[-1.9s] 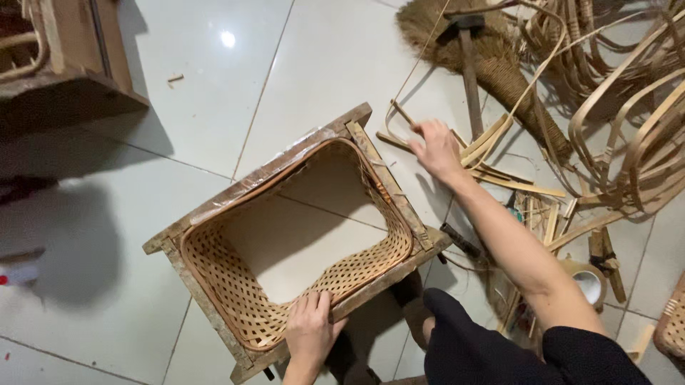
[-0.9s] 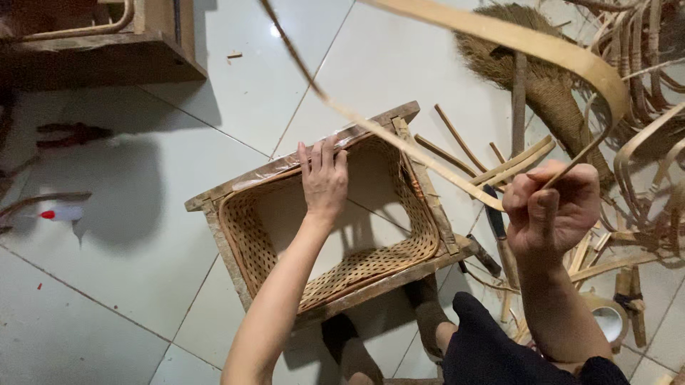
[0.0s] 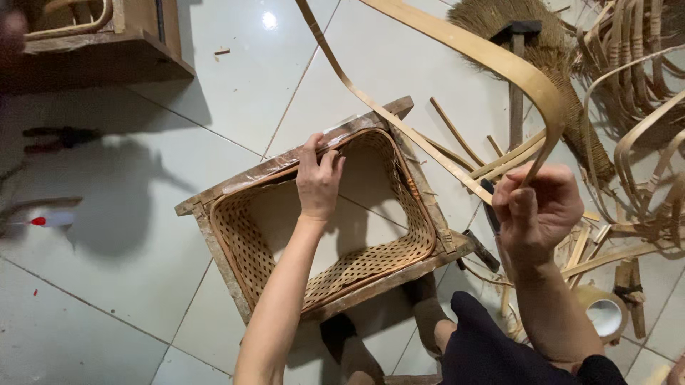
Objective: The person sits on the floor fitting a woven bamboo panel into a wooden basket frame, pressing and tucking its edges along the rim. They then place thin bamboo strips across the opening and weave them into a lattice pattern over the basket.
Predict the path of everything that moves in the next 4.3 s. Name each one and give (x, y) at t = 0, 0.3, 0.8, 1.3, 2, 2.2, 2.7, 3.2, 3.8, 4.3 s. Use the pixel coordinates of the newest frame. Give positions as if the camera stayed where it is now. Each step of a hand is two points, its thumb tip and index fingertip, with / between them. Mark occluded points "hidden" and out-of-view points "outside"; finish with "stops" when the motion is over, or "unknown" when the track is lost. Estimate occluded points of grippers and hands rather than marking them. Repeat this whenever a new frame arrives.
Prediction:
wide bamboo strip hoop: (433, 86) (437, 90) (436, 90) (399, 132) (340, 217) (344, 222) (332, 208) (326, 212) (330, 212) (324, 221)
left hand: (341, 158)/(333, 155) (344, 157)/(336, 152) (337, 146)/(330, 150) (374, 223)/(382, 203) (369, 265)/(376, 255) (372, 265)/(379, 257) (358, 267)/(363, 257) (351, 226)/(361, 212) (404, 213)/(401, 178) (302, 201)/(295, 183)
right hand: (526, 196)/(519, 183) (523, 194)/(516, 181) (522, 200)/(517, 186) (568, 194)/(534, 193) (360, 163)/(336, 160) (350, 164)/(342, 162) (365, 135)/(374, 128) (365, 155)/(365, 145) (390, 156)/(373, 140) (405, 194)/(392, 167)

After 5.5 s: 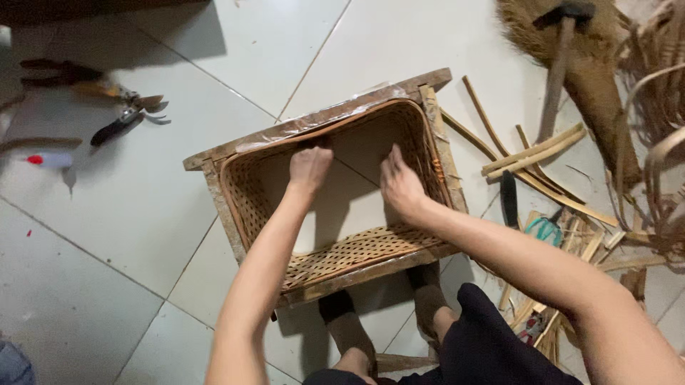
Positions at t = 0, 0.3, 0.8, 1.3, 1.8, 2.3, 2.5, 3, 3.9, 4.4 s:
left hand: (325, 149)/(325, 153) (306, 245)/(293, 243) (300, 244)/(295, 236) (298, 240)/(291, 241) (287, 232)/(278, 234) (286, 229)/(280, 231) (288, 229)/(279, 231) (290, 225)/(284, 226) (315, 285)/(317, 276) (279, 298)/(283, 287)
right hand: (387, 197)/(383, 176) (355, 239)/(360, 238) (343, 223)/(348, 219) (352, 251)/(347, 249) (299, 122)/(295, 128) (320, 148)/(312, 154) (322, 149)/(314, 152) (319, 138)/(311, 146) (364, 274)/(352, 261) (356, 274)/(339, 266)

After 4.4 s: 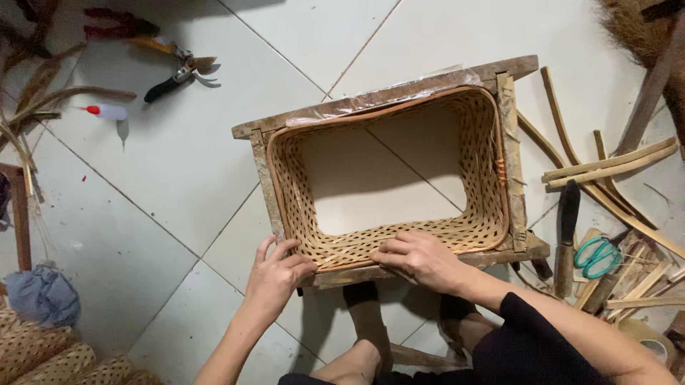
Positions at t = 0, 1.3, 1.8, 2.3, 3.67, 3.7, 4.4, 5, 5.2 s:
dark-bladed knife with wooden handle: (565, 240) (581, 237) (522, 270) (520, 270) (507, 258) stops
left hand: (307, 277)/(312, 267) (430, 254)/(433, 245) (435, 253)/(434, 246) (438, 254)/(436, 248) (406, 257)/(412, 235) (405, 257)/(412, 235) (404, 258)/(410, 235) (414, 258)/(414, 235) (445, 261)/(453, 230)
right hand: (388, 266)/(372, 255) (576, 214)/(577, 211) (524, 269)/(524, 267) (514, 269)/(519, 272) outside outside outside outside outside

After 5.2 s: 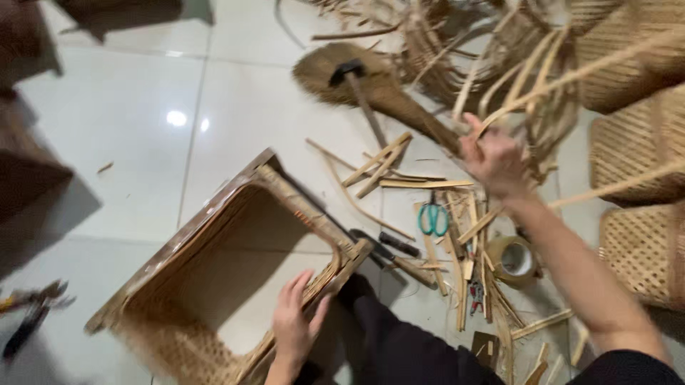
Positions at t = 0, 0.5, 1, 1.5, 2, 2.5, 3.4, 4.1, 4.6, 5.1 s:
thin bamboo rim hoop: (594, 123) (259, 247) (241, 280) (224, 280) (220, 278) (225, 274) (201, 272) (229, 276) (222, 295) (206, 334)
left hand: (328, 296)/(308, 269) (247, 329)/(248, 309) (226, 379)/(215, 368) (244, 377)/(234, 373) (274, 377)/(244, 367) (274, 380)/(246, 377) outside outside (268, 380)/(238, 383) outside/(233, 383)
right hand: (460, 138)/(462, 119) (298, 323)/(260, 290) (329, 317)/(286, 326) (304, 311)/(276, 337) (293, 328)/(280, 331) (287, 338)/(284, 335) (268, 174)/(277, 167) (312, 226)/(309, 207) (362, 261)/(343, 254) (348, 274)/(332, 264)

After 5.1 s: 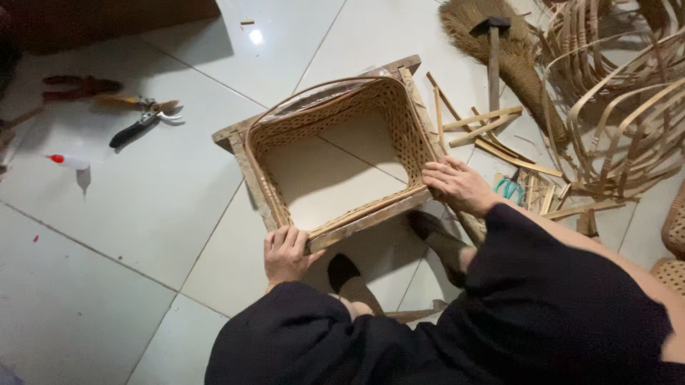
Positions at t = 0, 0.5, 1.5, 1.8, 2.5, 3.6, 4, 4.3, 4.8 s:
thin bamboo rim hoop: (338, 158) (339, 153) (343, 151) (344, 154) (344, 155) (350, 153) stops
left hand: (325, 248)/(305, 232) (326, 247)/(305, 234) (288, 205)/(283, 208) (258, 156)/(244, 150) (334, 119)/(333, 108) (350, 135)/(347, 132) (351, 138)/(352, 137) stops
right hand: (431, 190)/(421, 176) (422, 190)/(421, 180) (326, 96)/(314, 95) (335, 119)/(327, 116) (256, 182)/(263, 164) (266, 174)/(265, 164) stops

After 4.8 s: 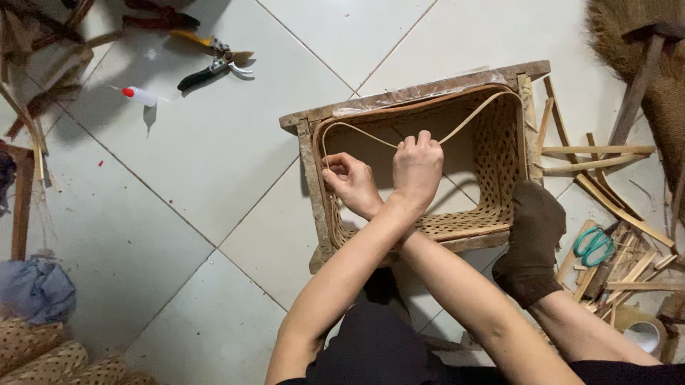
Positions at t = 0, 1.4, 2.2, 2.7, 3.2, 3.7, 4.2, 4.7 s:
thin bamboo rim hoop: (422, 173) (418, 173) (419, 178) (417, 176) (409, 174) (402, 174) (403, 173) (400, 180)
left hand: (428, 154)/(428, 154) (371, 134)/(375, 116) (321, 142)/(301, 140) (355, 272)/(345, 245) (379, 195)/(376, 170) (409, 126)/(404, 123) (414, 120)/(410, 117) (407, 152)/(400, 148)
right hand: (323, 170)/(324, 162) (403, 140)/(405, 123) (400, 146)/(405, 145) (400, 134)/(402, 133) (402, 132)/(399, 121) (496, 149)/(525, 134) (513, 160)/(524, 143) (508, 155)/(519, 134)

